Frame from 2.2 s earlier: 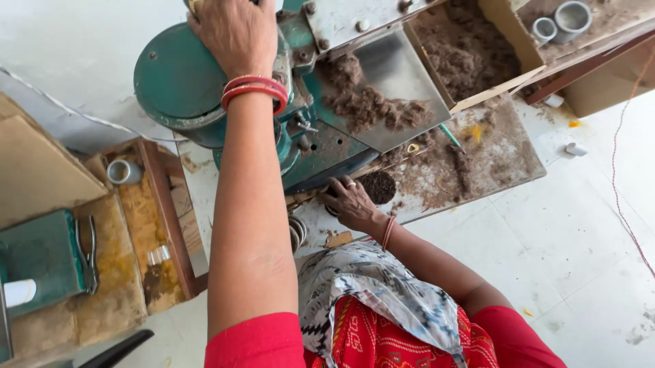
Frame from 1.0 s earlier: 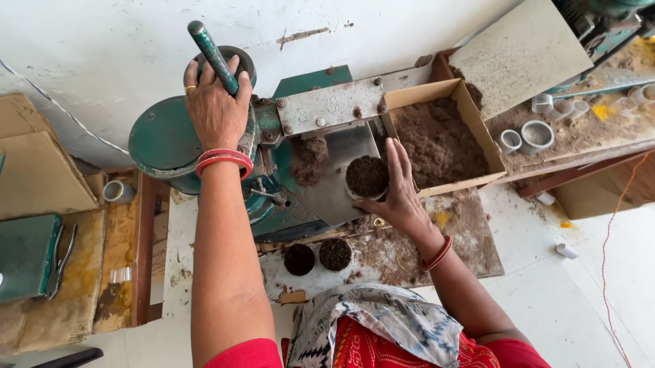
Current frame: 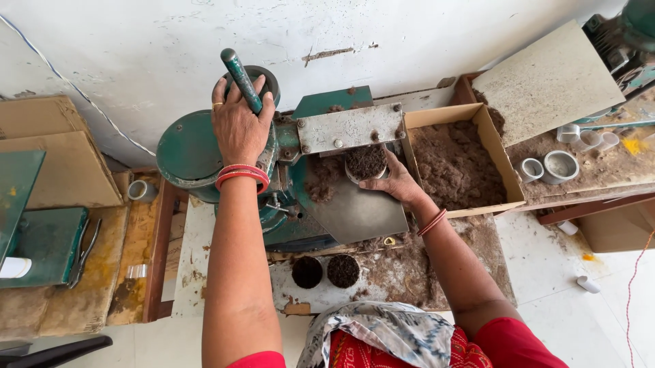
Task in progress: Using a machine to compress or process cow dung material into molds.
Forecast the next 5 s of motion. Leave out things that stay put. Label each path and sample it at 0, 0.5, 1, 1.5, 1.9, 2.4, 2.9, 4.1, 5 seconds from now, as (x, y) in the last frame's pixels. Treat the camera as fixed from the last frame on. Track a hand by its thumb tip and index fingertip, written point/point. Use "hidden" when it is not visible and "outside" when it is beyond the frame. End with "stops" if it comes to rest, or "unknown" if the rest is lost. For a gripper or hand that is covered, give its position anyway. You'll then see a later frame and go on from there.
left hand: (269, 95)/(263, 79) (270, 95)/(264, 79) (270, 96)/(265, 80) (270, 95)/(265, 80) (269, 96)/(263, 81) (269, 97)/(263, 82) (269, 96)/(263, 80) (252, 103)/(252, 91) (246, 93)/(241, 75)
right hand: (364, 184)/(385, 145) (362, 172)/(378, 139) (364, 179)/(374, 146) (367, 190)/(377, 158) (364, 176)/(383, 146) (362, 168)/(363, 152) (374, 195)/(378, 163) (364, 195)/(367, 159) (359, 187)/(359, 155)

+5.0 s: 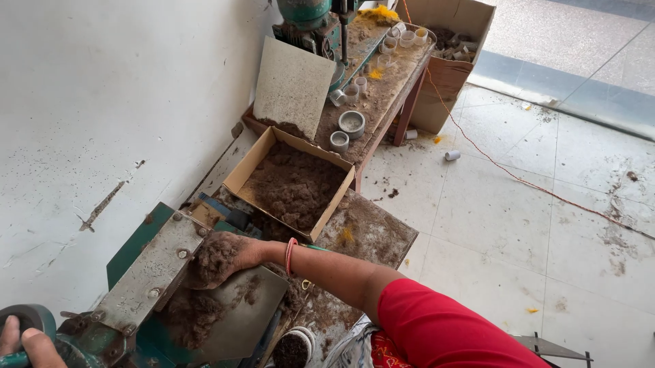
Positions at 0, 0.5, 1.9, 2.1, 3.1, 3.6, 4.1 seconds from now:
round metal mold filled with brown fibrous material: (212, 261) (209, 269) (215, 257) (225, 265) (213, 251) (223, 270) (217, 261)
left hand: (30, 323)/(7, 315) (30, 344)/(11, 335) (34, 324)/(18, 315) (31, 326)/(13, 317) (36, 327)/(19, 318) stops
right hand: (216, 286)/(196, 260) (217, 288)/(199, 270) (210, 277)/(195, 254) (231, 285)/(210, 253) (203, 271)/(196, 244) (231, 289)/(210, 252) (217, 282)/(210, 247)

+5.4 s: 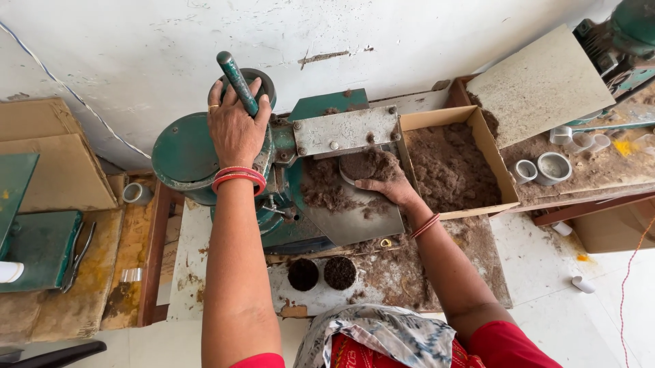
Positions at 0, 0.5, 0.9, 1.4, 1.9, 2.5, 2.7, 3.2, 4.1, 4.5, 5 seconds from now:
round metal mold filled with brown fibrous material: (358, 168) (359, 158) (362, 178) (359, 167) (361, 158) (370, 182) (370, 183) (361, 166) (364, 179) (361, 169) (359, 158)
right hand: (359, 184)/(372, 152) (356, 163)/(360, 143) (369, 198)/(370, 160) (358, 183)/(367, 154) (357, 161)/(359, 144) (421, 201)/(426, 168) (381, 206)/(388, 160) (358, 183)/(377, 147) (368, 200)/(370, 159) (359, 188)/(372, 150) (356, 167)/(361, 150)

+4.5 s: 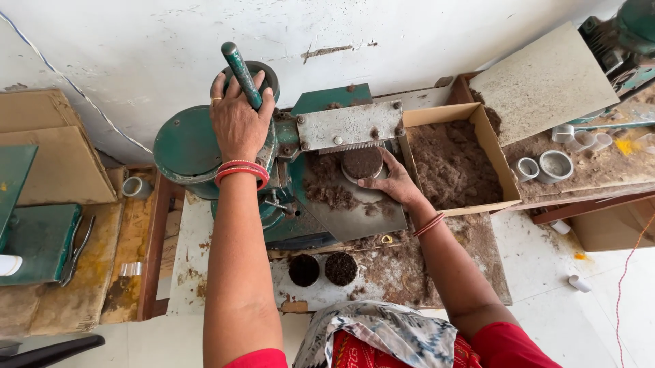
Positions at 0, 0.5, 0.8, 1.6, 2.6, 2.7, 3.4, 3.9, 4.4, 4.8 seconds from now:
right hand: (361, 183)/(374, 146) (358, 162)/(363, 145) (366, 171)/(375, 139) (362, 176)/(377, 142) (371, 197)/(377, 148) (365, 192)/(375, 149) (358, 156)/(366, 134) (375, 195)/(377, 153) (361, 176)/(379, 143) (358, 156)/(363, 134)

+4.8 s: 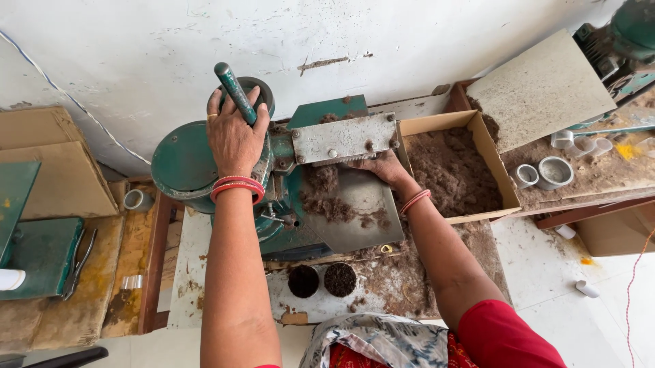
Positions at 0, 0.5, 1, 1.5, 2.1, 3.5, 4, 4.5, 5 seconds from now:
round metal mold filled with brown fibrous material: (358, 162) (362, 180) (359, 169) (358, 164) (361, 176) (359, 174) (357, 164) (361, 182) (359, 171)
right hand: (354, 165)/(359, 143) (372, 206)/(374, 161) (357, 184)/(364, 151) (358, 171)/(364, 145) (361, 196)/(369, 158) (359, 193)/(369, 156) (354, 171)/(358, 154) (367, 204)/(371, 161) (358, 188)/(372, 153)

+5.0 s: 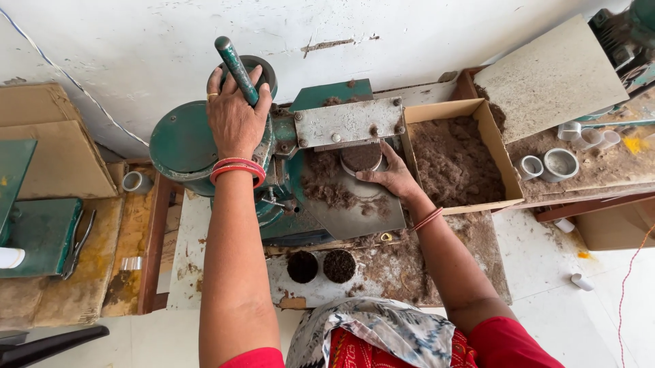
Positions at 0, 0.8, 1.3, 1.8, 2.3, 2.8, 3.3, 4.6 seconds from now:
right hand: (360, 175)/(375, 140) (364, 186)/(375, 147) (361, 177)/(376, 142) (360, 150)/(364, 133) (374, 193)/(377, 148) (360, 172)/(372, 140) (361, 156)/(366, 133) (361, 161)/(369, 134)

